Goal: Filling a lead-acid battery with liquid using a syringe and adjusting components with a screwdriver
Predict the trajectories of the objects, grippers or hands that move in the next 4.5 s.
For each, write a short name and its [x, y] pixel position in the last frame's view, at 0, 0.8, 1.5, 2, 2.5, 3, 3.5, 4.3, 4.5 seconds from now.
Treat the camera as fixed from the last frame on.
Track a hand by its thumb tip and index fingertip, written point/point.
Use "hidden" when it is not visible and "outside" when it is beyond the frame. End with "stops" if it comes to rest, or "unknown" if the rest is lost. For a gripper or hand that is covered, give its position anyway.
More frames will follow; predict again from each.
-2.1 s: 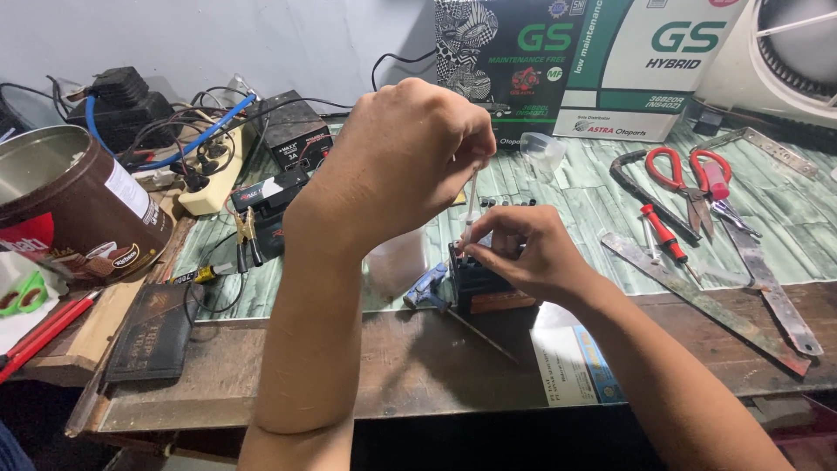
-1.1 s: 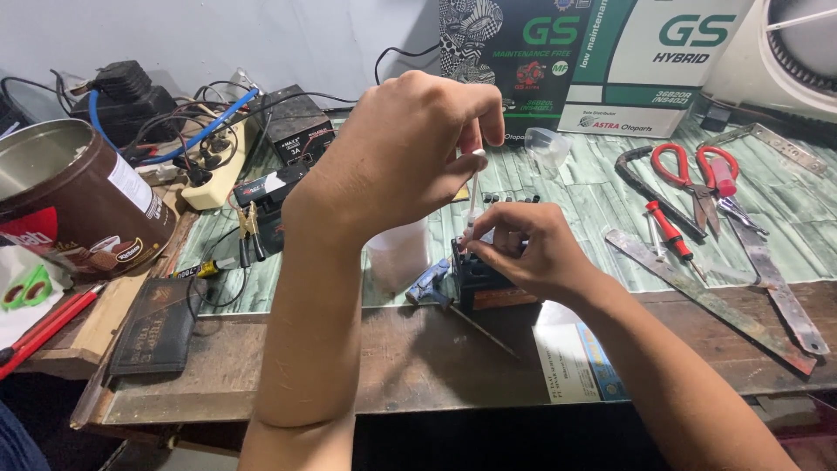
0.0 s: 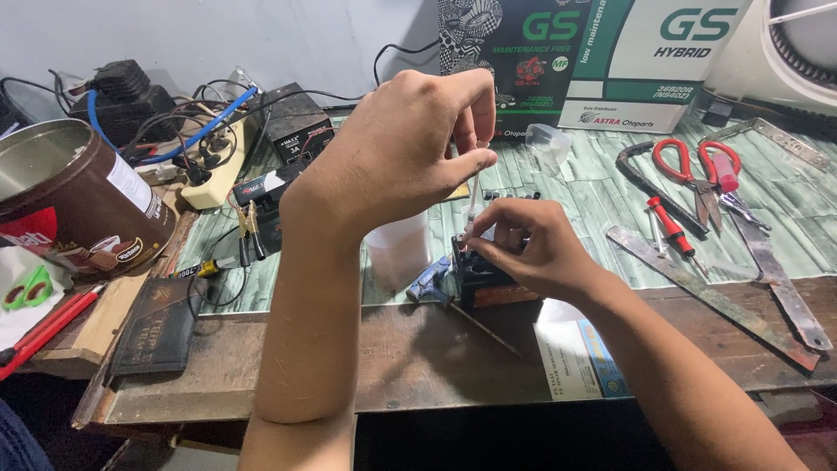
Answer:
thin clear plastic syringe: [471, 212] [469, 215] [487, 179] [389, 66] [391, 82] [398, 84] [400, 77] [390, 103] [389, 105]
left hand: [490, 162]/[474, 146] [483, 152]/[468, 151] [517, 113]/[509, 56] [410, 69]/outside [400, 96]/outside [395, 95]/outside [398, 84]/outside [380, 107]/[386, 40] [379, 109]/[383, 45]
right hand: [465, 249]/[470, 239] [464, 248]/[470, 241] [469, 215]/[478, 211] [388, 128]/[415, 130] [393, 133]/[418, 134] [404, 133]/[432, 133] [399, 132]/[422, 133] [398, 153]/[408, 149] [402, 156]/[407, 150]

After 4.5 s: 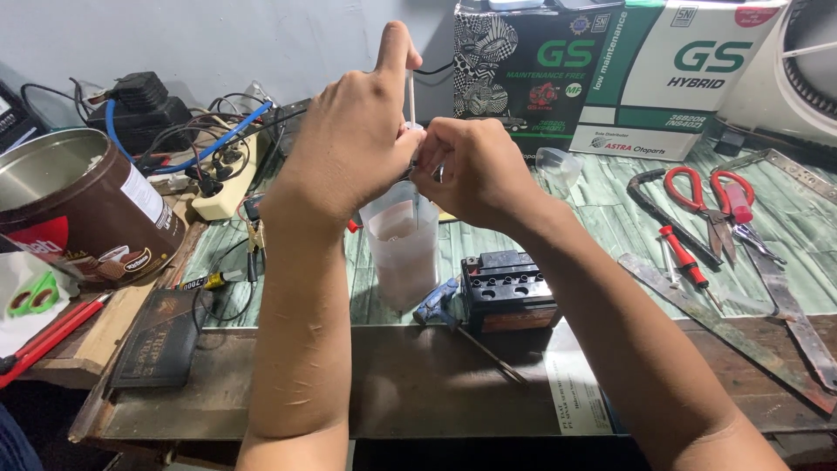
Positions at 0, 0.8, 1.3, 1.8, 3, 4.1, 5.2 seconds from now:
thin clear plastic syringe: [412, 128] [416, 150] [435, 130] [571, 158] [541, 226] [540, 240] [539, 235]
left hand: [402, 132]/[411, 71] [403, 136]/[410, 117] [450, 126]/[440, 94] [502, 108]/[483, 79] [566, 182]/[549, 168] [549, 211]/[543, 216] [544, 196]/[548, 201]
right hand: [422, 178]/[427, 172] [423, 182]/[428, 181] [439, 157]/[459, 154] [562, 176]/[570, 164] [533, 244]/[536, 239] [531, 257]/[533, 258] [530, 246]/[538, 247]

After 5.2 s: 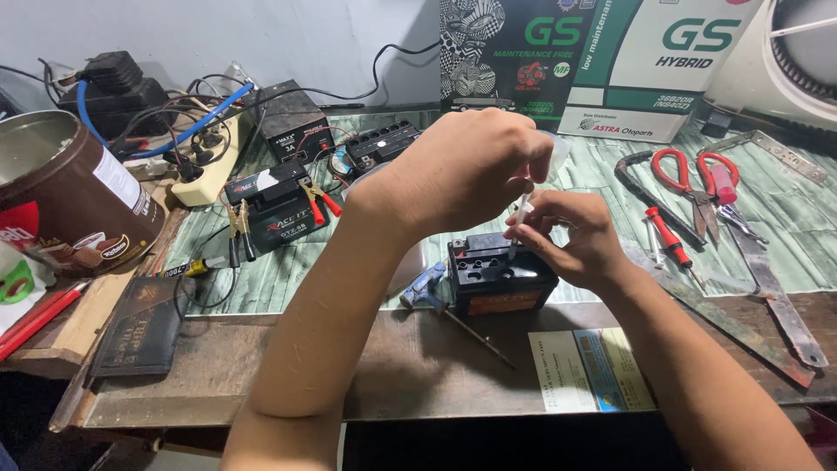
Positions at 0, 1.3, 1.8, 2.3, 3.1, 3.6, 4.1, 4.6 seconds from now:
left hand: [525, 176]/[529, 181] [533, 130]/[520, 144] [535, 122]/[526, 131] [530, 175]/[533, 173] [534, 158]/[514, 152] [543, 176]/[540, 136] [518, 200]/[528, 211] [520, 177]/[544, 147]

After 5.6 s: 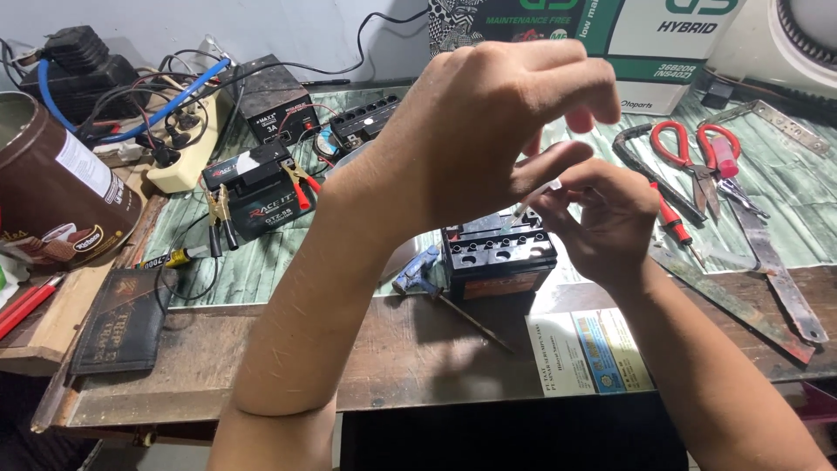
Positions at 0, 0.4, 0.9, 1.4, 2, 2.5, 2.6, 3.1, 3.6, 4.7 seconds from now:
thin clear plastic syringe: [530, 199] [506, 205] [497, 207] [499, 201] [506, 198] [526, 192] [522, 191] [484, 213] [478, 216] [484, 201]
left hand: [578, 147]/[590, 126] [523, 188]/[527, 185] [499, 189]/[508, 192] [507, 152]/[526, 115] [528, 117]/[525, 132] [522, 156]/[522, 165] [521, 150]/[522, 162] [493, 172]/[494, 177] [466, 185]/[480, 188] [498, 136]/[517, 86]
right hand: [534, 199]/[552, 196] [501, 213]/[509, 203] [489, 220]/[501, 215] [489, 220]/[503, 220] [498, 214]/[502, 211] [517, 195]/[524, 187] [516, 196]/[522, 190] [485, 208]/[496, 209] [473, 227]/[485, 220] [474, 224]/[489, 220]

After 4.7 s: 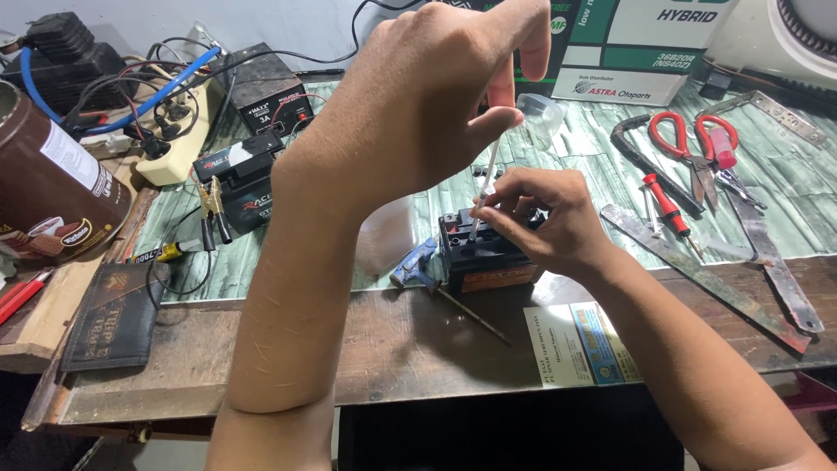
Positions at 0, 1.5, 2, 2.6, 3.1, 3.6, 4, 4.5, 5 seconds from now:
thin clear plastic syringe: [485, 190] [587, 153] [578, 159] [563, 189] [557, 190] [555, 185] [554, 181] [563, 178] [563, 190]
left hand: [501, 122]/[523, 68] [598, 131]/[604, 93] [599, 129]/[595, 106] [569, 162]/[571, 158] [564, 163]/[568, 152] [558, 131]/[619, 78] [575, 88]/[631, 35] [575, 129]/[588, 115] [569, 156]/[570, 148]
right hand: [474, 213]/[490, 209] [577, 158]/[585, 156] [564, 164]/[563, 155] [545, 203]/[543, 188] [544, 209]/[544, 194] [541, 211]/[553, 203] [544, 209]/[548, 205] [547, 209]/[543, 194] [556, 202]/[548, 177]

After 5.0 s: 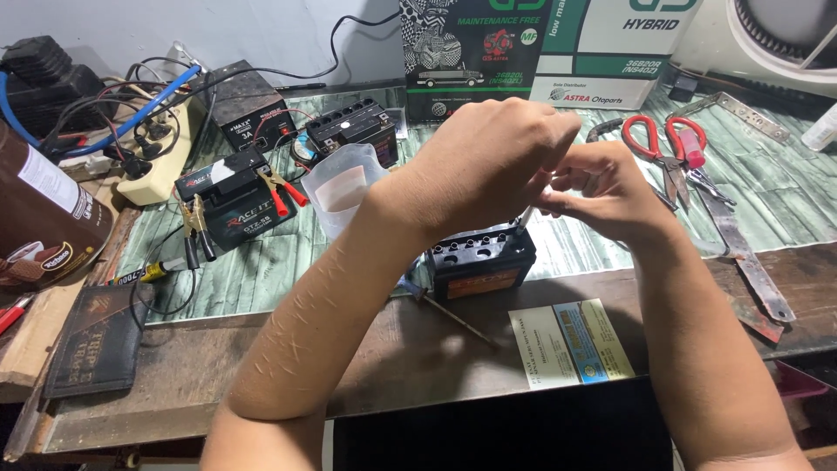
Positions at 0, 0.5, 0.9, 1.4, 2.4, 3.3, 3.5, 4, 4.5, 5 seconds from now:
thin clear plastic syringe: [539, 194] [532, 186] [533, 180] [572, 151] [505, 188] [506, 188] [504, 189] [508, 195] [509, 187] [511, 178]
left hand: [542, 161]/[542, 154] [535, 138]/[556, 96] [541, 110]/[562, 71] [513, 107]/[523, 64] [509, 280]/[489, 190] [511, 210]/[504, 201] [510, 216]/[503, 206] stops
right hand: [534, 205]/[524, 182] [523, 202]/[525, 198] [518, 206]/[520, 200] [560, 171]/[554, 157] [498, 201]/[516, 142] [504, 174]/[517, 173] [517, 172]/[527, 172] [526, 169]/[525, 176] [532, 146]/[530, 95] [524, 120]/[547, 8]

